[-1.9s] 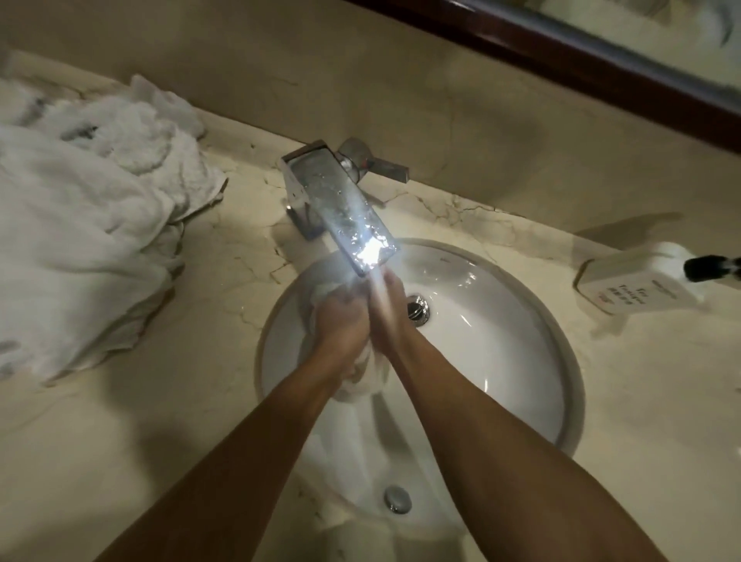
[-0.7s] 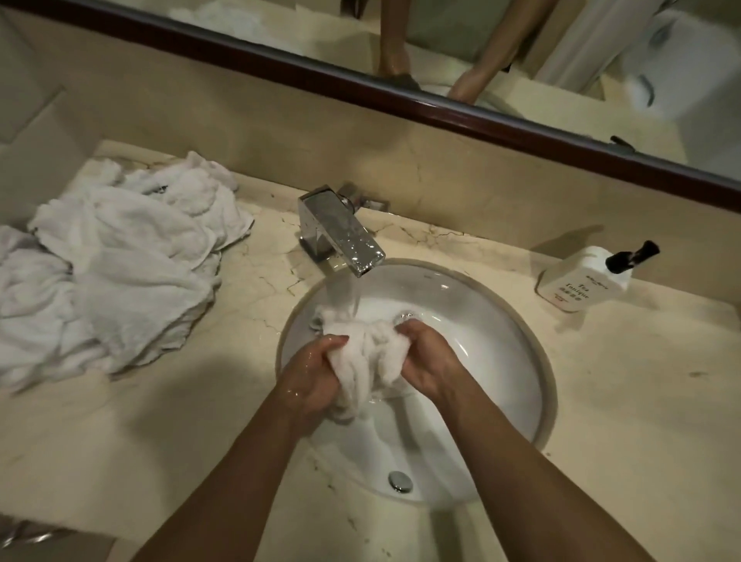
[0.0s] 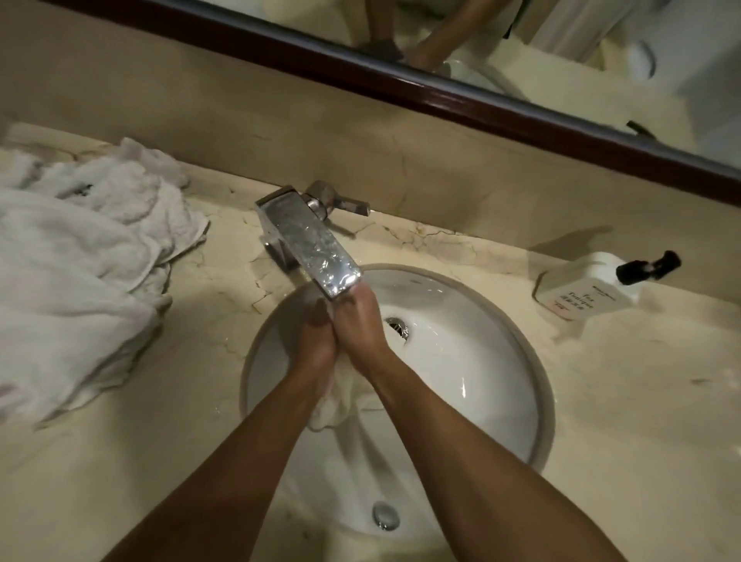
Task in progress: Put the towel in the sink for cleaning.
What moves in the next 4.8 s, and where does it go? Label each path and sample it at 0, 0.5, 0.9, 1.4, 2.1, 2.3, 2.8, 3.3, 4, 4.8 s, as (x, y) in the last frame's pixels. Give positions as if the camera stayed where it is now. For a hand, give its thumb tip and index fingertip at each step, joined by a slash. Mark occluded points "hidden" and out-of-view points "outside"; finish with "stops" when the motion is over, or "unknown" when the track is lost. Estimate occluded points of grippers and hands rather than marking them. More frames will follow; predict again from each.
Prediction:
white towel with dark flower logo: (339, 388) (346, 370) (347, 359) (332, 345) (327, 345) (325, 338) (342, 376) (347, 377) (341, 401) (331, 380)
left hand: (331, 308)/(339, 307) (332, 323)/(353, 318) (339, 348)/(310, 292) (320, 303)/(334, 296) (327, 295)/(332, 278) (318, 297)/(331, 311) (332, 371)/(344, 363) (325, 327)/(352, 327) (332, 315)/(349, 333) (327, 306)/(340, 322)
right hand: (325, 296)/(323, 296) (320, 326)/(343, 319) (339, 342)/(333, 325) (316, 329)/(327, 305) (321, 286)/(327, 277) (328, 344)/(329, 339) (394, 337)/(365, 334) (390, 353)/(376, 342) (347, 304)/(341, 317) (337, 307)/(323, 312)

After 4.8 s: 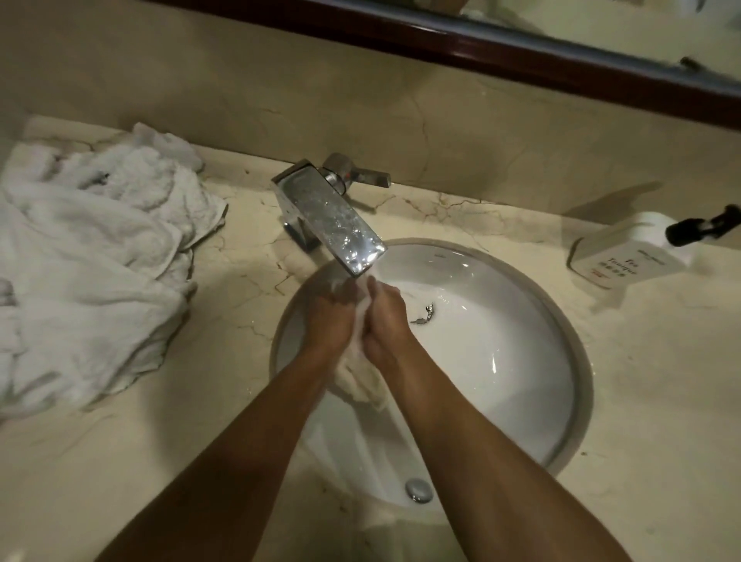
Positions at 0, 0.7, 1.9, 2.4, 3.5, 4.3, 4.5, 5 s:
white towel with dark flower logo: (358, 359) (392, 332) (442, 382) (447, 365) (413, 374) (373, 321) (373, 329) (369, 338)
left hand: (350, 284)/(364, 300) (411, 375)/(407, 313) (554, 391)/(602, 345) (535, 350)/(595, 292) (421, 341)/(403, 329) (365, 272)/(363, 275) (373, 291)/(392, 299) (347, 275)/(385, 288)
right hand: (361, 286)/(346, 292) (393, 346)/(390, 322) (356, 413)/(406, 336) (385, 380)/(400, 353) (407, 413)/(410, 365) (374, 314)/(380, 295) (381, 308)/(373, 297) (327, 279)/(350, 291)

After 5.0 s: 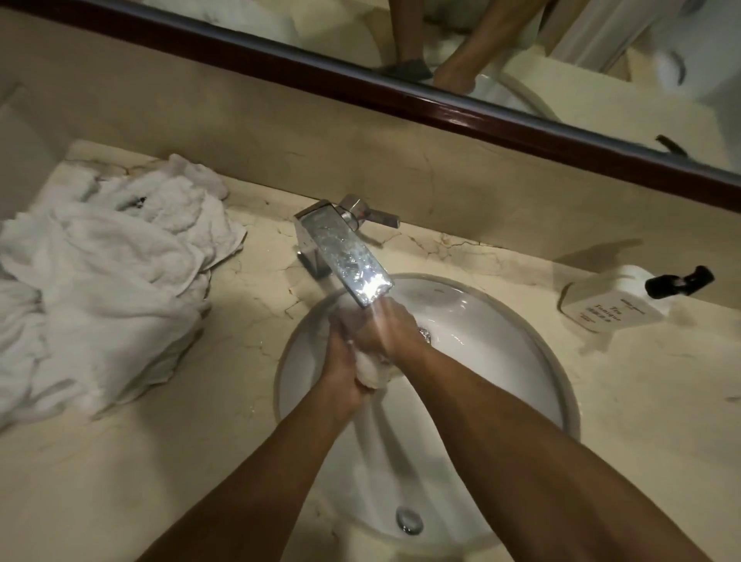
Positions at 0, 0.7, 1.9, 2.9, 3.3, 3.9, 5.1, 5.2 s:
white towel with dark flower logo: (370, 365) (378, 361) (470, 408) (439, 449) (429, 432) (426, 428) (408, 407) (405, 411)
left hand: (353, 304)/(388, 318) (370, 315)/(378, 322) (487, 339)/(482, 294) (461, 378)/(452, 380) (460, 377)/(437, 356) (406, 339)/(462, 384) (444, 354)/(426, 359) (435, 356)/(412, 353)
right hand: (335, 307)/(354, 319) (356, 341)/(357, 340) (468, 378)/(453, 385) (394, 499)/(420, 524) (385, 467)/(400, 440) (453, 418)/(390, 449) (363, 423)/(369, 422) (355, 425)/(363, 429)

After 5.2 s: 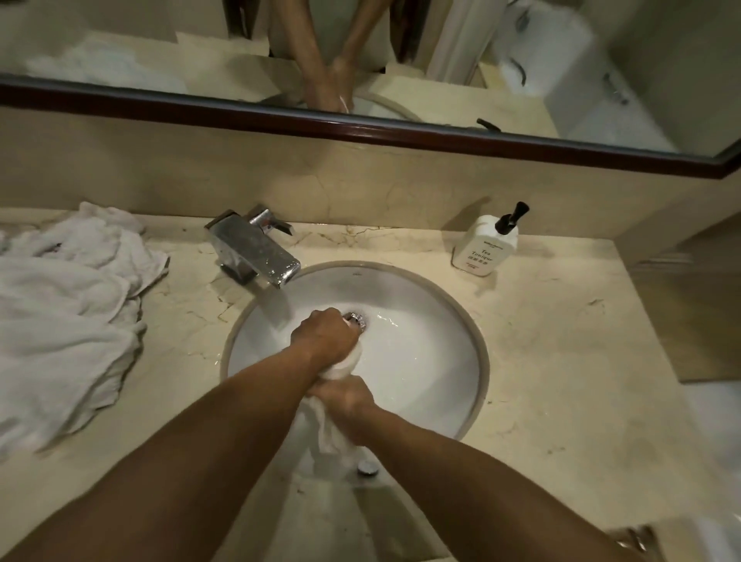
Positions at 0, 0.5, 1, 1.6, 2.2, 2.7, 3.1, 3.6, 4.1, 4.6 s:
white towel with dark flower logo: (340, 371) (355, 355) (348, 371) (344, 357) (333, 348) (345, 357) (347, 356) (341, 367) (336, 333) (390, 314)
left hand: (356, 320)/(340, 326) (319, 287)/(360, 310) (364, 313)/(368, 307) (367, 299)/(367, 302) (313, 264)/(328, 300) (353, 296)/(355, 294) (361, 296)/(356, 297) (340, 308)/(328, 304) (329, 303)/(334, 298) (320, 269)/(365, 273)
right hand: (295, 389)/(307, 396) (335, 359)/(313, 385) (323, 423)/(321, 428) (310, 380)/(321, 383) (321, 401)/(345, 381) (322, 400)/(317, 404) (316, 394)/(329, 387) (313, 395)/(338, 385) (321, 389)/(345, 350) (465, 336)/(448, 343)

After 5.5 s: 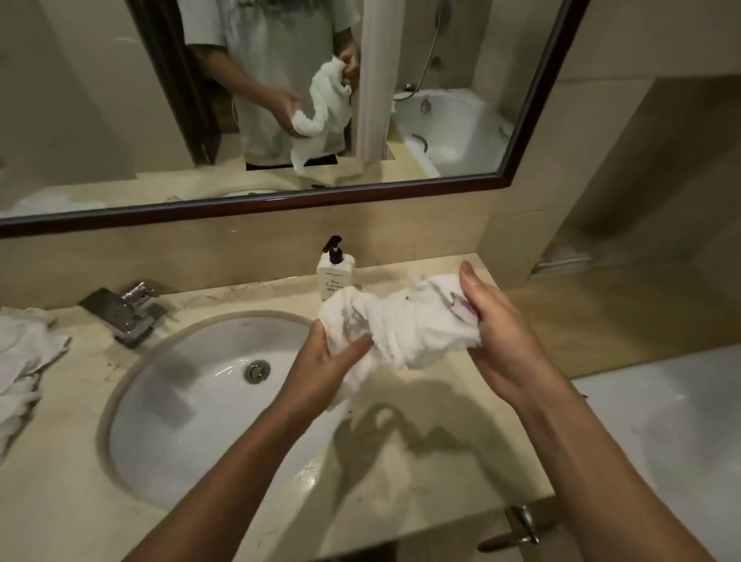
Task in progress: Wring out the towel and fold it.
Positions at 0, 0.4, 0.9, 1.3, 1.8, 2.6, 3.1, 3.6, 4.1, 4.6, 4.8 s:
white towel with dark flower logo: (396, 327) (453, 334) (457, 326) (437, 316) (418, 329) (409, 407) (432, 355) (409, 389) (417, 309) (442, 205) (472, 127)
left hand: (376, 339)/(354, 312) (453, 400)/(436, 324) (423, 244)/(435, 263) (428, 235)/(417, 256) (377, 284)/(375, 305) (387, 386)/(379, 397) (400, 349)/(391, 338) (382, 420)/(385, 415) (396, 301)/(394, 293) (430, 114)/(436, 100) outside
right hand: (458, 266)/(420, 281) (504, 236)/(515, 289) (518, 206)/(504, 252) (503, 228)/(510, 236) (473, 266)/(474, 264) (421, 411)/(433, 410) (463, 334)/(468, 325) (417, 415)/(426, 429) (451, 277)/(444, 270) (553, 71)/(544, 65) outside

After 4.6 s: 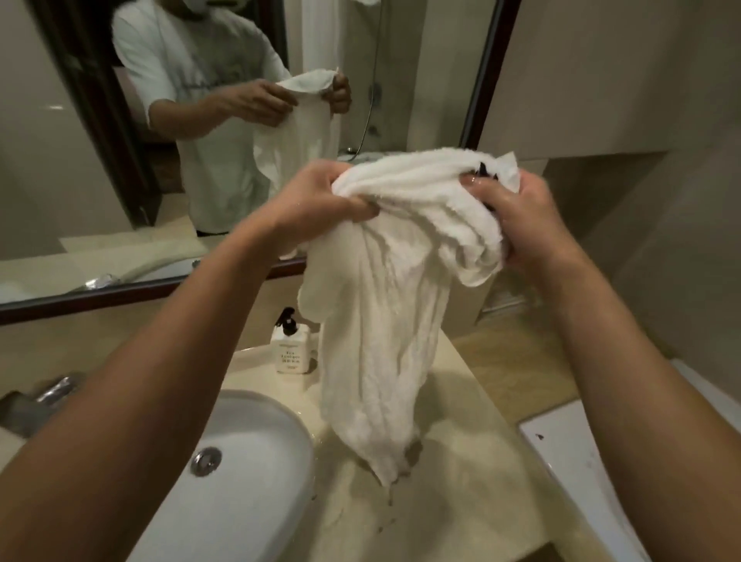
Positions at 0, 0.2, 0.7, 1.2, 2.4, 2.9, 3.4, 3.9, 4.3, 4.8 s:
white towel with dark flower logo: (388, 290) (406, 227) (392, 442) (359, 463) (370, 436) (382, 455) (366, 459) (376, 459) stops
left hand: (370, 213)/(373, 200) (394, 131)/(391, 111) (378, 422)/(372, 423) (326, 432)/(331, 416) (340, 358)/(339, 360) (324, 457)/(317, 445) (326, 477)/(308, 489) (306, 514)/(308, 505) (315, 497)/(310, 492) (309, 489)/(306, 494)
right hand: (466, 181)/(458, 176) (508, 86)/(504, 86) (436, 387)/(427, 386) (414, 439)/(417, 434) (425, 411)/(428, 401) (457, 464)/(446, 446) (421, 505)/(419, 486) (311, 480)/(314, 459) (334, 443)/(336, 450) (322, 468)/(323, 460)

